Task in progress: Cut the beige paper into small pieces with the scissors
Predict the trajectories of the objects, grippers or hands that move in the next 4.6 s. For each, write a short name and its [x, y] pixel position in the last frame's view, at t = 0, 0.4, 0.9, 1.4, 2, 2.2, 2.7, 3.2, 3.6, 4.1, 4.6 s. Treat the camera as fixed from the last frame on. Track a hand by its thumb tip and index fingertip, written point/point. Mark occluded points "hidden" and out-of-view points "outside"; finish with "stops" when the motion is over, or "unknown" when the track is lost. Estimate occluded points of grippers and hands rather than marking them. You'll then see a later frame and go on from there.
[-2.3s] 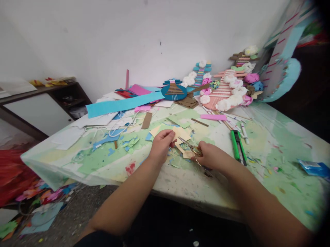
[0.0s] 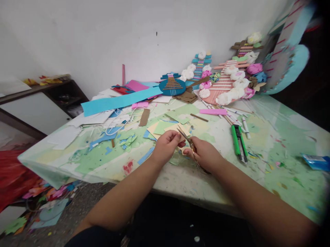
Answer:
gold-handled scissors: [190, 143] [193, 141] [199, 138] [191, 144] [191, 143] [191, 143] [193, 142] [202, 137] [203, 136] [204, 135] [206, 134]
left hand: [182, 135]/[182, 138] [182, 136]/[181, 138] [182, 137]/[183, 133] [181, 135]/[183, 139] [181, 136]/[181, 140] [181, 135]/[181, 140] [184, 137]/[183, 141] [187, 141]/[186, 137] [187, 141]/[189, 139] [181, 133]/[184, 138] [181, 135]/[185, 137]
right hand: [183, 150]/[188, 145] [186, 148]/[194, 147] [190, 141]/[193, 141] [183, 152]/[186, 145] [184, 149]/[190, 147] [184, 148]/[193, 148] [185, 147]/[195, 150] [190, 140]/[195, 137] [192, 139]/[195, 135] [191, 142]/[196, 136] [192, 140]/[199, 135]

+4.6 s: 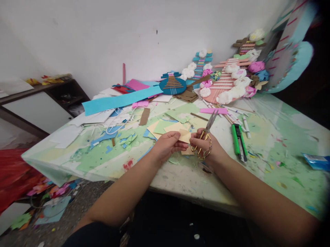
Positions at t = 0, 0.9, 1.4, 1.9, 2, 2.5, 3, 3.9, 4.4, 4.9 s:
gold-handled scissors: [206, 134] [189, 143] [190, 142] [188, 144] [188, 145] [187, 148] [186, 148] [205, 136] [205, 135] [193, 144]
small beige paper piece: [185, 137] [180, 134] [181, 134] [175, 137] [175, 137] [174, 137] [177, 140] [183, 141] [185, 141] [175, 132]
left hand: [181, 134]/[184, 137] [179, 133]/[176, 137] [181, 134]/[177, 137] [176, 137]/[175, 140] [175, 137]/[173, 140] [173, 133]/[173, 140] [177, 137]/[174, 146] [186, 144]/[181, 152] [186, 144]/[184, 144] [175, 133]/[173, 135]
right hand: [191, 140]/[198, 134] [181, 150]/[188, 147] [181, 148]/[189, 147] [182, 151]/[189, 149] [182, 151]/[189, 149] [180, 154]/[187, 153] [179, 154]/[186, 154] [190, 140]/[199, 138] [191, 140]/[197, 138] [183, 150]/[189, 148]

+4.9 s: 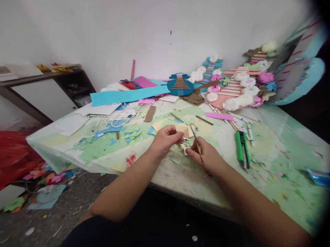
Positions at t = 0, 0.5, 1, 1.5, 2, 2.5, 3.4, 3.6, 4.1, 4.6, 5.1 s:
small beige paper piece: [183, 132] [182, 134] [183, 135] [181, 134] [181, 134] [180, 135] [181, 133] [181, 133] [181, 134] [183, 136] [179, 139]
left hand: [183, 133]/[180, 134] [185, 136]/[181, 137] [185, 137]/[179, 138] [184, 136]/[179, 137] [184, 136]/[177, 137] [184, 136]/[177, 137] [183, 134]/[181, 139] [182, 134]/[181, 140] [183, 135]/[181, 140] [184, 138]/[185, 141] [178, 140]/[179, 145]

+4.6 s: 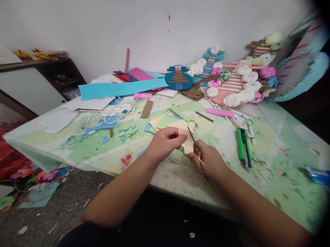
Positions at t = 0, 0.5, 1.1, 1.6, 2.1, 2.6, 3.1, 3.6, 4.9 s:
gold-handled scissors: [196, 146] [194, 148] [194, 148] [202, 144] [218, 136] [215, 137] [196, 145] [195, 146] [203, 143]
small beige paper piece: [184, 135] [180, 138] [177, 136] [178, 133] [189, 140] [193, 141] [182, 135] [185, 140] [170, 133]
left hand: [186, 137]/[187, 140] [179, 139]/[180, 144] [177, 138]/[175, 143] [180, 131]/[178, 134] [191, 141]/[190, 143] [193, 144]/[191, 146] [183, 132]/[184, 133] [188, 134]/[188, 140] [170, 133]/[172, 134]
right hand: [186, 153]/[194, 153] [186, 153]/[194, 154] [186, 152]/[194, 154] [192, 148]/[197, 147] [199, 140]/[209, 136] [200, 140]/[208, 137] [188, 152]/[194, 151] [187, 152]/[195, 152] [195, 145]/[196, 143]

